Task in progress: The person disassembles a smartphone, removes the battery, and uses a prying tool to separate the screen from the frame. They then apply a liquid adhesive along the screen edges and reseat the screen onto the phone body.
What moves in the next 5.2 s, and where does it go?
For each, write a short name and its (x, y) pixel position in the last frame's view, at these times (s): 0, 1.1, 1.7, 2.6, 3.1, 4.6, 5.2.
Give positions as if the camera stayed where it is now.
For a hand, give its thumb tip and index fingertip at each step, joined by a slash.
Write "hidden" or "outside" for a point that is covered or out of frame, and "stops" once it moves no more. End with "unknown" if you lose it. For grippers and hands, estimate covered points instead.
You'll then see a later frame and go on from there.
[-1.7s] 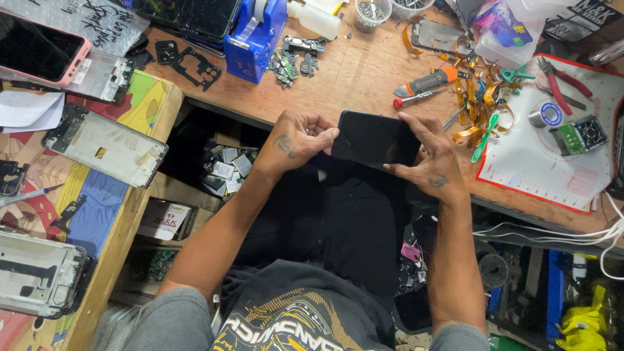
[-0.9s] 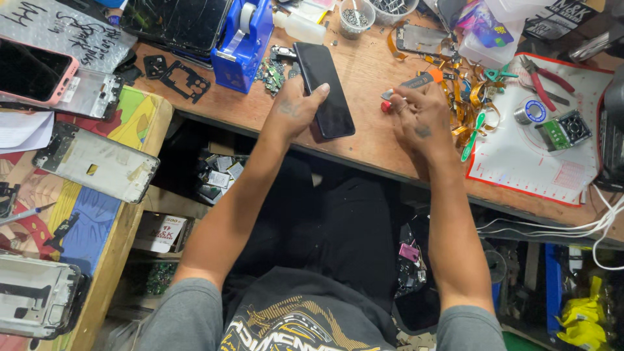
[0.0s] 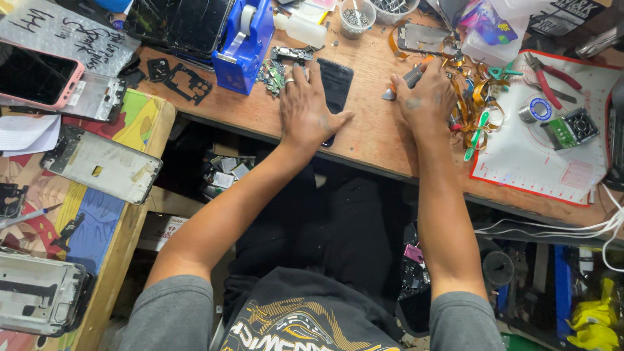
black smartphone with blue frame: (330, 98) (346, 99) (346, 93) (348, 108) (347, 109) (333, 109) (338, 111)
orange and black opener pry tool: (412, 77) (434, 95) (438, 101) (440, 116) (436, 120) (413, 115) (442, 109)
left hand: (351, 114)/(311, 61) (348, 81)/(363, 93) (355, 82)/(361, 72) (355, 134)/(367, 81) (351, 134)/(370, 80) (368, 136)/(348, 82) (369, 131)/(362, 83)
right hand: (395, 80)/(426, 70) (409, 98)/(401, 96) (411, 105)/(409, 102) (404, 107)/(402, 110) (398, 110)/(401, 114) (380, 107)/(397, 110) (389, 113)/(401, 114)

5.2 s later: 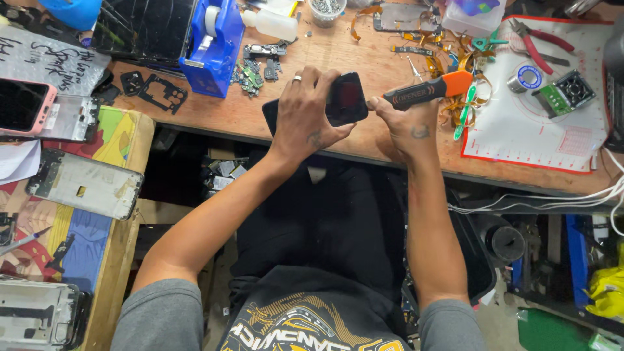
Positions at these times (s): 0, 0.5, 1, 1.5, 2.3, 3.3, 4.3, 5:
black smartphone with blue frame: (317, 105) (321, 107) (329, 109) (326, 109) (323, 112) (336, 109) (306, 111) (307, 117)
orange and black opener pry tool: (423, 92) (414, 114) (432, 101) (441, 105) (438, 98) (452, 96) (383, 89) (380, 88)
left hand: (352, 123)/(336, 74) (357, 127)/(340, 72) (365, 131)/(345, 73) (363, 134)/(344, 72) (358, 135)/(343, 78) (368, 140)/(361, 70) (345, 127)/(324, 82) (343, 132)/(323, 82)
right hand: (370, 101)/(383, 102) (373, 106)/(392, 110) (379, 108)/(395, 105) (387, 99)/(405, 101) (385, 101)/(402, 102) (391, 105)/(415, 101) (394, 80)/(367, 95) (280, 40)/(279, 18)

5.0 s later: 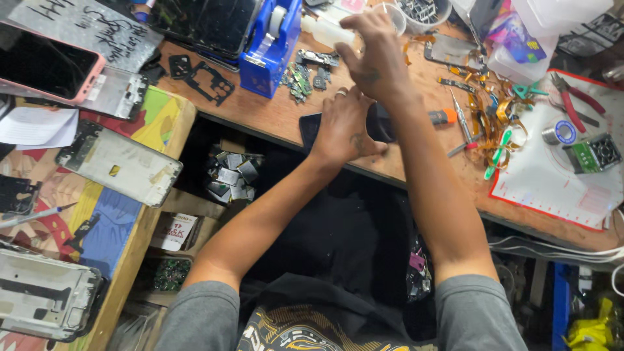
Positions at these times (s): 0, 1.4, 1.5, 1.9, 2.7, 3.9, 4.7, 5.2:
orange and black opener pry tool: (432, 118) (432, 118) (432, 118) (432, 118) (432, 118) (432, 118) (429, 120) (443, 139)
small translucent squeeze bottle with nozzle: (330, 32) (441, 150) (441, 149) (447, 147) (448, 159) (397, 56) stops
left hand: (383, 149)/(373, 96) (379, 142)/(373, 97) (380, 143)/(373, 97) (380, 145)/(373, 96) (381, 143)/(373, 96) (380, 146)/(376, 97) (380, 148)/(376, 98) (384, 150)/(386, 98)
right hand: (340, 46)/(345, 25) (437, 155)/(450, 136) (438, 153)/(448, 135) (444, 146)/(451, 134) (448, 157)/(450, 147) (380, 69)/(399, 50) (429, 132)/(419, 114) (428, 151)/(424, 127)

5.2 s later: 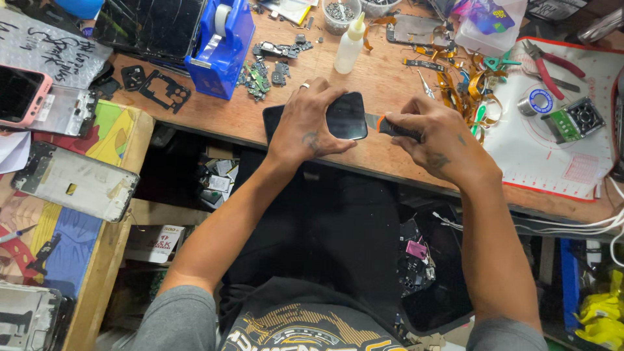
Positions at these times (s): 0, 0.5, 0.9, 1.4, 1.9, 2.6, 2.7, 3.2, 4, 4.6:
black smartphone with blue frame: (316, 121) (313, 120) (313, 118) (315, 114) (318, 111) (325, 98) (326, 100) (335, 125) (316, 99) (337, 122)
orange and black opener pry tool: (400, 128) (394, 144) (396, 143) (394, 140) (396, 142) (414, 133) (416, 133) (408, 121) (428, 109) (419, 135)
left hand: (351, 145)/(345, 91) (350, 144)/(342, 93) (349, 139)/(339, 89) (354, 134)/(339, 84) (359, 132)/(342, 82) (363, 125)/(355, 63) (362, 129)/(355, 65) (368, 151)/(373, 94) (327, 58)/(297, 42) (322, 97)/(325, 96)
right hand: (393, 141)/(385, 117) (385, 157)/(384, 130) (382, 154)/(386, 127) (382, 150)/(387, 128) (385, 147)/(389, 125) (390, 143)/(401, 110) (391, 142)/(400, 110) (392, 127)/(399, 99) (410, 143)/(408, 117) (377, 124)/(389, 100)

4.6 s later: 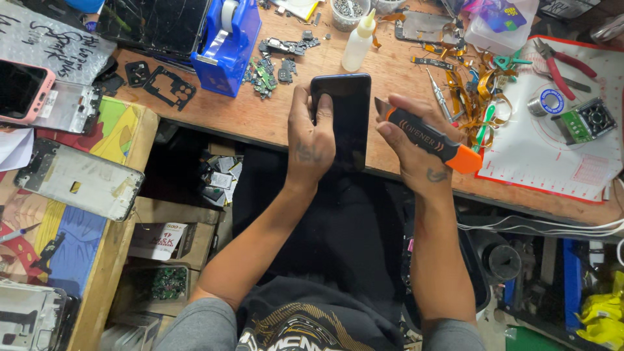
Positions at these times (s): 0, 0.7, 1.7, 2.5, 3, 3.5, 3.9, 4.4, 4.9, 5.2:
black smartphone with blue frame: (341, 121) (362, 102) (357, 102) (368, 90) (366, 93) (364, 89) (370, 88) (373, 80) (366, 92) (364, 94)
orange and black opener pry tool: (426, 136) (456, 127) (449, 129) (468, 94) (463, 74) (467, 73) (460, 94) (441, 89) (464, 51) (459, 53)
left hand: (327, 95)/(329, 94) (348, 80)/(348, 77) (342, 77)/(343, 78) (390, 106)/(387, 48) (387, 95)/(385, 39) (388, 89)/(380, 33) (388, 86)/(375, 39) (389, 88)/(384, 35) (393, 92)/(382, 45) (395, 95)/(385, 52)
right hand: (382, 123)/(394, 99) (412, 101)/(421, 86) (408, 107)/(412, 95) (422, 85)/(424, 66) (426, 70)/(430, 54) (419, 64)/(426, 49) (412, 70)/(428, 61) (405, 66)/(423, 61) (421, 61)/(426, 49) (422, 67)/(422, 51)

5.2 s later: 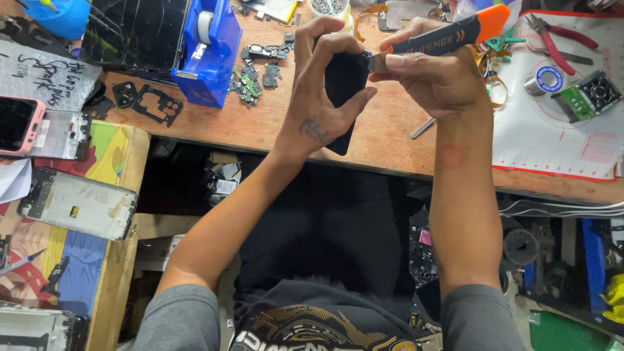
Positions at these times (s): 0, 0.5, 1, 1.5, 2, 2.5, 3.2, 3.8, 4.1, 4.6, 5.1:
black smartphone with blue frame: (343, 95) (339, 95) (339, 94) (334, 91) (324, 84) (313, 84) (317, 82) (322, 76) (324, 103) (324, 114) (318, 113)
orange and black opener pry tool: (439, 40) (443, 64) (426, 64) (418, 57) (405, 57) (385, 75) (383, 92) (437, 70) (401, 81) (403, 75) (403, 75)
small translucent squeeze bottle with nozzle: (339, 33) (339, 33) (339, 33) (339, 33) (339, 33) (339, 33) (339, 33) (339, 33) (339, 33) (338, 37) (366, 90)
left hand: (376, 92)/(358, 49) (369, 92)/(346, 55) (367, 90)/(346, 51) (362, 80)/(330, 52) (347, 84)/(319, 51) (324, 44)/(300, 52) (328, 38)/(302, 48) (312, 13)/(288, 20) (295, 43)/(281, 52) (298, 60)/(287, 68) (294, 55)/(284, 68)
right hand: (402, 59)/(400, 42) (374, 77)/(385, 63) (374, 78)/(385, 65) (364, 74)/(382, 66) (344, 70)/(360, 60) (328, 81)/(351, 77) (336, 87)/(361, 92) (394, 67)/(409, 56) (391, 104)/(418, 60) (327, 60)/(351, 19) (368, 106)/(389, 62)

